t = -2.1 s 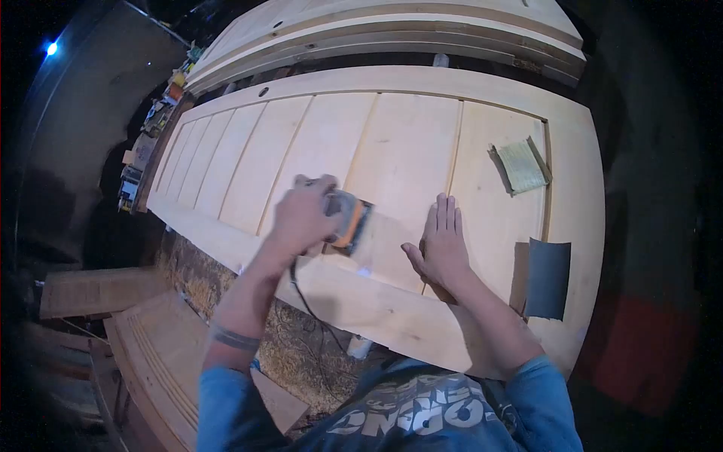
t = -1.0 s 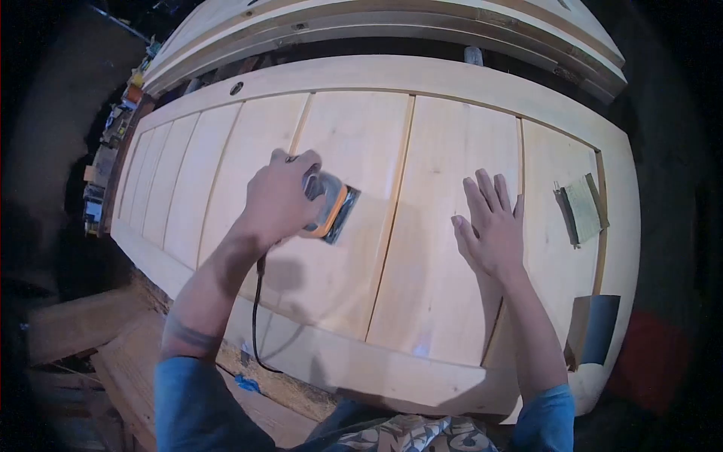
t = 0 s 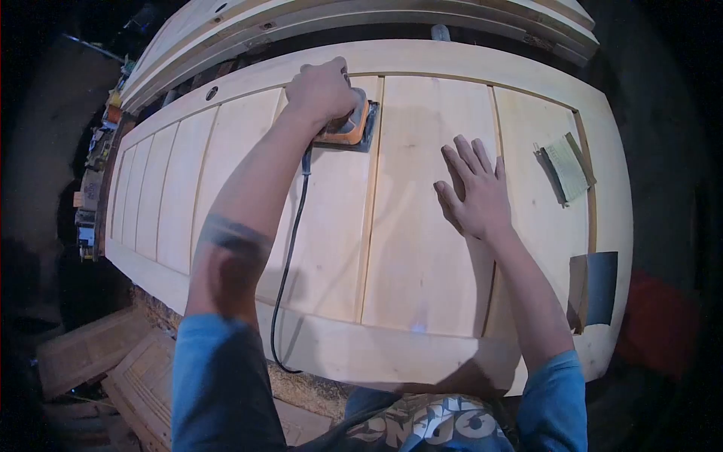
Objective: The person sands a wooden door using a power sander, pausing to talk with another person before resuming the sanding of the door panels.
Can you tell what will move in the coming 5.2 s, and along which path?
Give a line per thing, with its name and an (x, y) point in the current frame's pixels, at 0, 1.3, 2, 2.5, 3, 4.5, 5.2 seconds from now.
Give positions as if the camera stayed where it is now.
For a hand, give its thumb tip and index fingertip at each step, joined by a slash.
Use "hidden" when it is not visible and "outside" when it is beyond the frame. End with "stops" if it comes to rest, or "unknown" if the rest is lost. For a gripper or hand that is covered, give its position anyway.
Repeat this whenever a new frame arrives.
orange and gray power sander: (346, 116) (342, 107) (364, 230) (359, 110) (378, 141) (451, 304) (299, 292)
left hand: (348, 102)/(338, 82) (347, 90)/(331, 74) (355, 227)/(343, 192) (365, 93)/(347, 76) (378, 126)/(359, 100) (453, 297)/(438, 261) (291, 288)/(267, 252)

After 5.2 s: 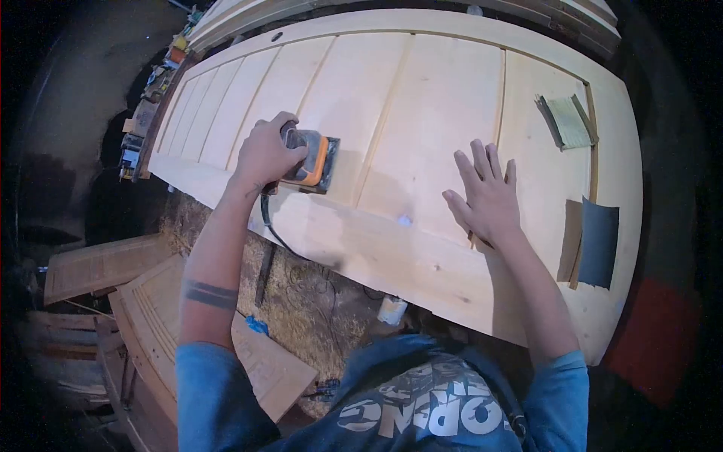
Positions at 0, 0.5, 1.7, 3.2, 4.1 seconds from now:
orange and gray power sander: (308, 158) (285, 160) (291, 68) (293, 46) (292, 60)
left hand: (303, 151)/(293, 122) (281, 152)/(270, 127) (288, 57)/(285, 44) (295, 32)/(288, 24) (291, 52)/(288, 39)
right hand: (452, 192)/(463, 154) (354, 188)/(350, 157) (359, 83)/(380, 55) (360, 75)/(381, 51) (364, 76)/(381, 53)

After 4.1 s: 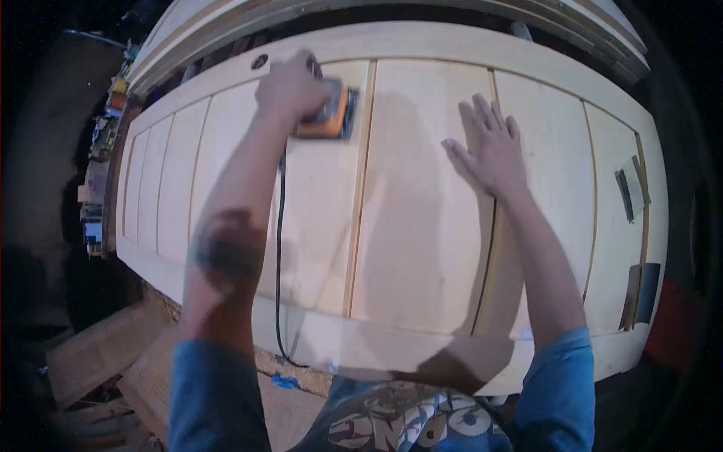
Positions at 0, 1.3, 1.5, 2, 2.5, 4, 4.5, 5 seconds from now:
orange and gray power sander: (324, 110) (240, 267) (260, 220) (274, 111) (288, 126) (305, 92) (329, 75) (420, 141)
left hand: (323, 96)/(308, 70) (234, 267)/(216, 241) (251, 217)/(236, 187) (268, 98)/(258, 80) (280, 116)/(266, 92) (306, 74)/(286, 56) (334, 58)/(315, 35) (414, 131)/(404, 91)
right hand: (450, 142)/(468, 104) (445, 145)/(462, 107) (390, 186)/(399, 135) (378, 137)/(381, 97) (376, 280)/(362, 235) (450, 116)/(467, 86) (486, 168)/(492, 126) (525, 220)/(539, 178)

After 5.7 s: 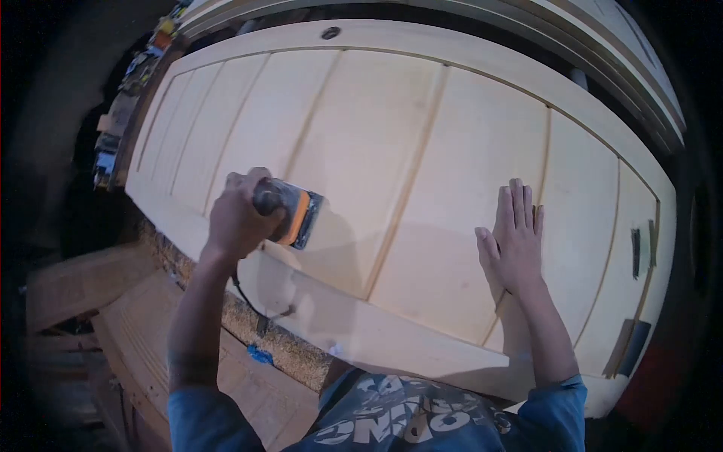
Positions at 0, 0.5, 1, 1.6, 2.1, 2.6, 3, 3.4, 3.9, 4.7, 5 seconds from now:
orange and gray power sander: (288, 212) (250, 188) (275, 105) (295, 115) (285, 138) (301, 100) (294, 100) (299, 60) (262, 63) (311, 60) (283, 107)
left hand: (274, 211)/(265, 176) (245, 181)/(235, 153) (274, 88)/(269, 71) (291, 101)/(282, 81) (281, 127)/(271, 104) (299, 86)/(291, 67) (294, 86)/(287, 63) (305, 41)/(296, 26) (265, 47)/(257, 33) (316, 40)/(309, 24) (285, 93)/(281, 73)
right hand: (476, 233)/(501, 190) (361, 161)/(383, 118) (357, 148)/(378, 110) (362, 144)/(385, 112) (363, 144)/(386, 112) (370, 143)/(391, 114) stops

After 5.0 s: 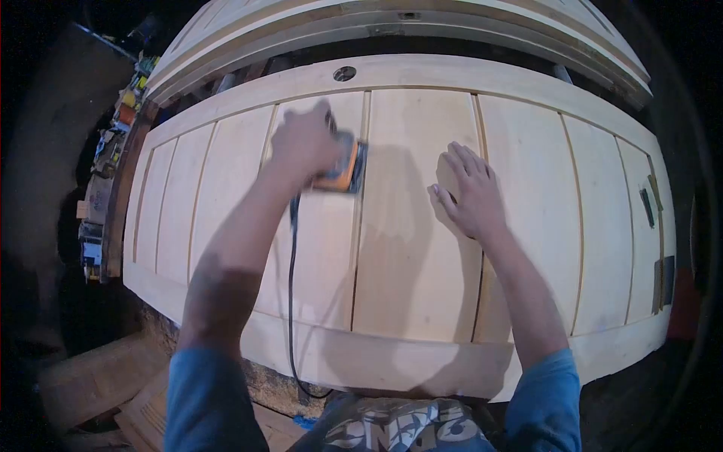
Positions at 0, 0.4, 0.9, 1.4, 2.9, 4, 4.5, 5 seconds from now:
orange and gray power sander: (336, 162) (334, 152) (326, 107) (333, 206) (290, 293) (249, 269) (260, 133) (267, 155)
left hand: (338, 144)/(322, 121) (335, 136)/(317, 113) (337, 86)/(317, 69) (332, 192)/(315, 163) (281, 293)/(263, 264) (242, 266)/(226, 240) (256, 119)/(247, 101) (261, 147)/(251, 125)

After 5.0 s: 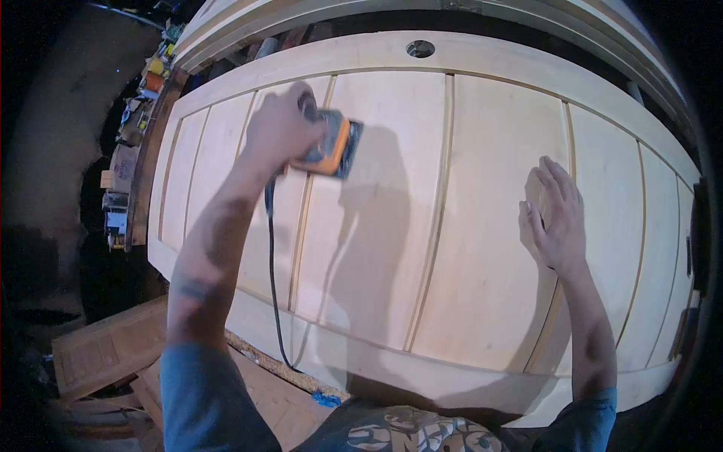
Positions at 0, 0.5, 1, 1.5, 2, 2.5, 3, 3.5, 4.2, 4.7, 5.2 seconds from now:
orange and gray power sander: (327, 140) (309, 90) (320, 87) (310, 89) (296, 143) (340, 93) (390, 84) (417, 172) (376, 327) (338, 297) (364, 246)
left hand: (320, 129)/(305, 101) (315, 71)/(299, 47) (322, 71)/(306, 46) (315, 72)/(300, 46) (291, 133)/(280, 104) (342, 77)/(331, 51) (403, 62)/(381, 36) (429, 148)/(409, 114) (366, 328)/(357, 298) (329, 294)/(313, 261) (357, 233)/(338, 193)

